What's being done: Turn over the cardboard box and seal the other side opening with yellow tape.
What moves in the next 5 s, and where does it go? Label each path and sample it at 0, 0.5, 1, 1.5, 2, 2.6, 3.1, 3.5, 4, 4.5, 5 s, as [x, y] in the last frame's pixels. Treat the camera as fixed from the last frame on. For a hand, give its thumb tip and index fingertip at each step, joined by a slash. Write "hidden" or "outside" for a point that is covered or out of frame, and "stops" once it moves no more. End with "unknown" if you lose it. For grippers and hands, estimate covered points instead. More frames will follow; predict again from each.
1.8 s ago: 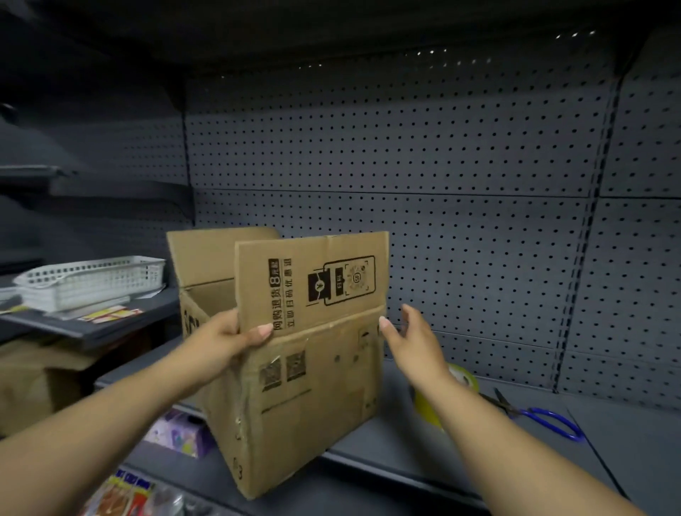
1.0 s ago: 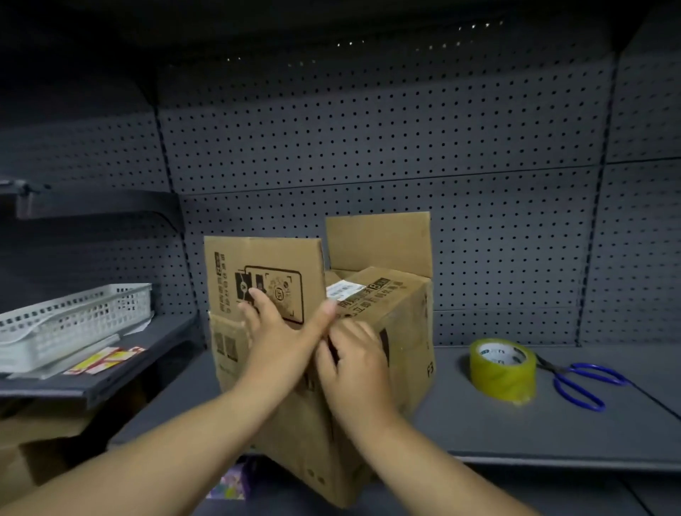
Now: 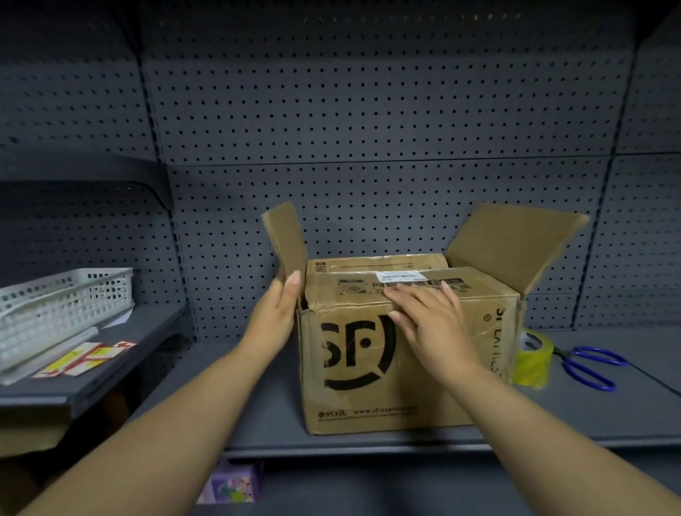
roll of yellow tape: [530, 359] [530, 359] [530, 359] [530, 359] [530, 359] [529, 353] [523, 355] [627, 335] [636, 418] [425, 397] [415, 336]
left hand: [298, 270]/[309, 272] [270, 272]/[281, 302] [313, 314]/[307, 293] [312, 330]/[301, 305] [319, 334]/[304, 306] [375, 304]/[346, 274] [457, 318]/[418, 288] [607, 318]/[562, 272] [617, 376]/[614, 384] [386, 301]/[377, 320] [372, 264]/[363, 283]
right hand: [391, 311]/[385, 288] [389, 311]/[383, 291] [390, 308]/[383, 289] [389, 304]/[381, 285] [389, 298]/[382, 278] [559, 344]/[544, 327] [548, 356]/[534, 331] [637, 320]/[641, 328] [668, 395]/[663, 407] [438, 412]/[444, 433] [426, 324]/[452, 356]

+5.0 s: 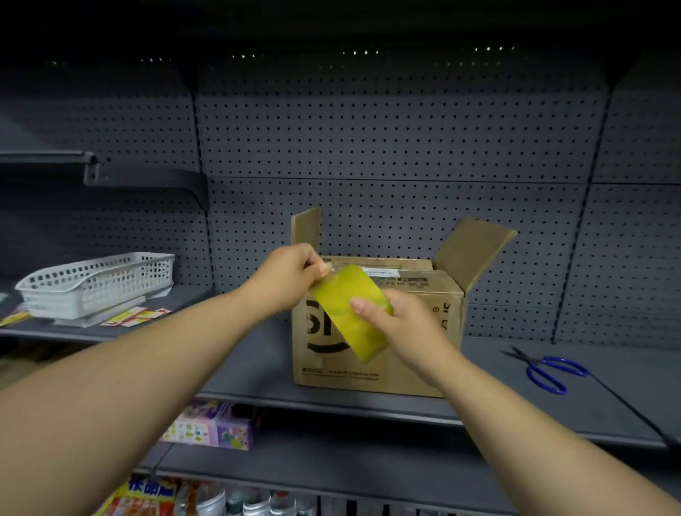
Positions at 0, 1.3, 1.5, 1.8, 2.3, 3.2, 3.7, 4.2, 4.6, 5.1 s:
roll of yellow tape: [355, 312] [266, 303] [258, 308] [257, 312] [240, 301] [243, 315] [231, 341] [239, 363] [247, 359] [250, 352]
left hand: [328, 258]/[322, 271] [275, 262]/[270, 270] [269, 267]/[271, 275] [257, 245]/[269, 277] [270, 260]/[273, 263] [271, 271]/[264, 279] [262, 271]/[251, 289] [273, 283]/[260, 297] [287, 291]/[275, 292] [288, 291]/[277, 284]
right hand: [350, 298]/[363, 320] [263, 309]/[272, 320] [251, 315]/[268, 327] [250, 318]/[274, 332] [330, 286]/[322, 288] [232, 326]/[249, 317] [223, 345]/[233, 346] [235, 361]/[237, 359] [244, 353]/[246, 350] [241, 350]/[254, 343]

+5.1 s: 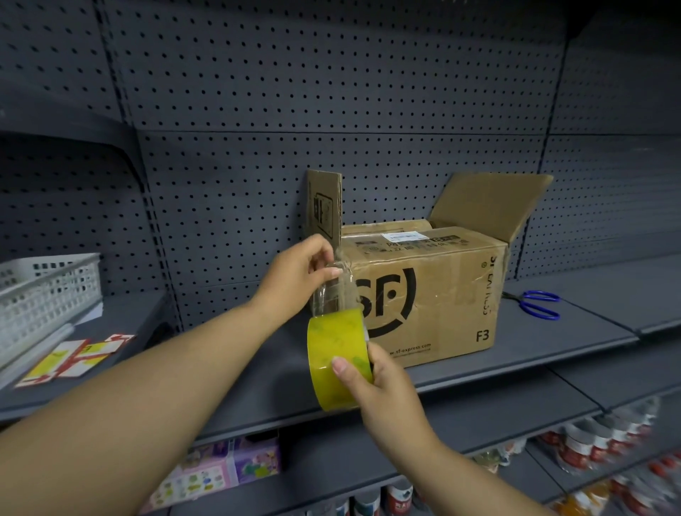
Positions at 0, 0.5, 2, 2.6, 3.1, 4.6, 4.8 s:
brown SF cardboard box: [408, 294] [408, 294] [391, 293] [377, 295] [380, 292] [364, 289] [366, 289]
roll of yellow tape: [339, 359] [339, 357] [328, 360] [324, 342] [329, 339] [336, 366] [342, 369]
left hand: [340, 272]/[331, 266] [344, 276]/[350, 265] [326, 279]/[358, 279] [331, 259]/[361, 259] [342, 267]/[361, 261] [337, 270]/[361, 274] [339, 288]/[363, 272]
right hand: [332, 359]/[328, 346] [332, 355]/[328, 345] [327, 337]/[319, 344] [323, 322]/[322, 322] [330, 312]/[328, 319] [336, 311]/[339, 326] [343, 308]/[358, 321]

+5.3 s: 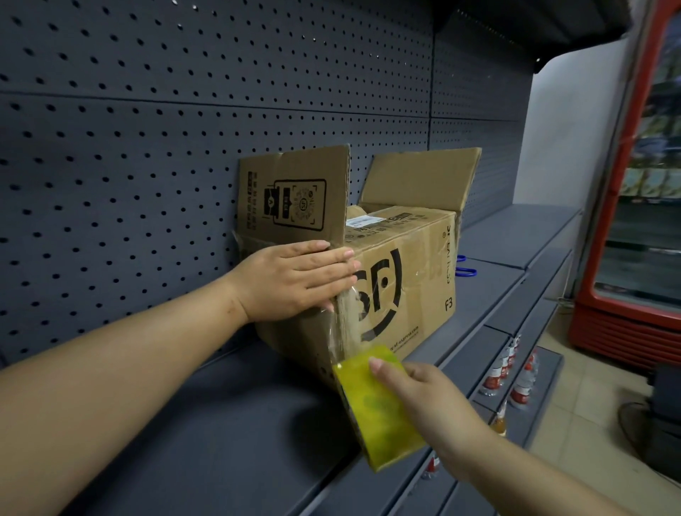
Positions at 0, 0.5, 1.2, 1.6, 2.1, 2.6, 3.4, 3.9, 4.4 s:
roll of yellow tape: [381, 407] [382, 399] [385, 401] [386, 401] [385, 403] [384, 391] [384, 394] [387, 394] [402, 397]
left hand: [338, 292]/[358, 266] [333, 295]/[358, 260] [335, 294]/[358, 259] [349, 325]/[379, 309] [339, 313]/[365, 304] [345, 318]/[377, 299] [351, 322]/[365, 268] [353, 311]/[363, 264] [361, 286]/[365, 263]
right hand: [370, 354]/[365, 387] [360, 325]/[368, 337] [363, 328]/[369, 342] [362, 330]/[365, 344] [383, 360]/[378, 383] [361, 329]/[362, 332] [364, 335]/[364, 340] [366, 335]/[363, 341] [376, 352]/[374, 359]

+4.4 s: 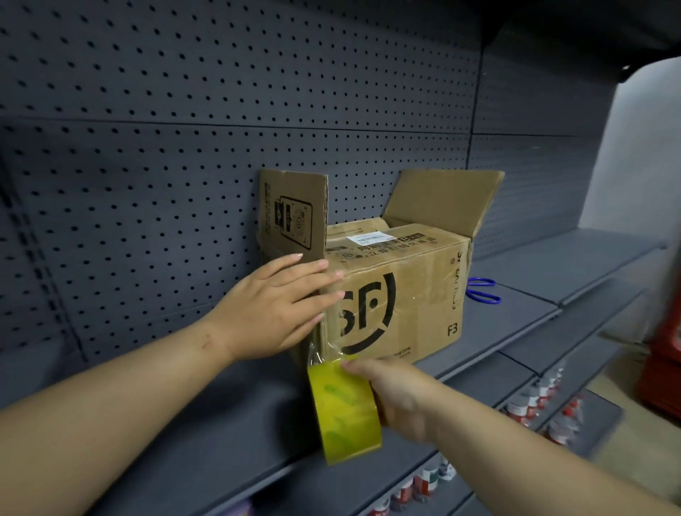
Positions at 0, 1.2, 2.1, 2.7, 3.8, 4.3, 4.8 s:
roll of yellow tape: [345, 410] [420, 399] [374, 404] [349, 411] [332, 414] [334, 423] [446, 422]
blue-handled scissors: [480, 290] [476, 287] [503, 281] [500, 329] [403, 337] [403, 342] [503, 329]
left hand: [324, 302]/[339, 281] [440, 260]/[414, 246] [352, 323]/[301, 326] [338, 365]/[344, 378] [323, 362]/[334, 375] [331, 365]/[332, 376] [467, 372]/[449, 355]
right hand: [337, 364]/[335, 370] [487, 290]/[482, 292] [502, 281]/[508, 287] [470, 339]/[465, 335] [360, 351]/[397, 358] [356, 362]/[391, 361] [489, 358]/[487, 357]

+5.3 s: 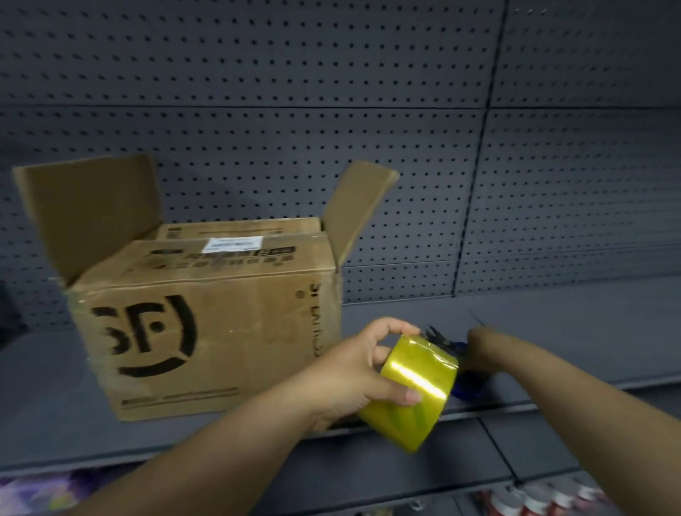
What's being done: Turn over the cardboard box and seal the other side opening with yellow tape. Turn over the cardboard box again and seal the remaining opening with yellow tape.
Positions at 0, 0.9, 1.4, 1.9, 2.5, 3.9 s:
brown SF cardboard box: [211, 317] [211, 317] [211, 317] [211, 317] [211, 317] [242, 319]
roll of yellow tape: [411, 392] [417, 322] [403, 318] [405, 321] [370, 324] [259, 369]
blue-handled scissors: [460, 367] [450, 349] stops
left hand: [422, 405]/[423, 339] [436, 333]/[415, 280] [420, 316]/[384, 274] [419, 310]/[387, 276] [388, 342]/[400, 306] [55, 348]/[80, 303]
right hand: [448, 365]/[474, 363] [427, 298]/[422, 298] [434, 305]/[437, 308] [423, 304]/[427, 311] [456, 288]/[477, 304] [89, 301]/[67, 284]

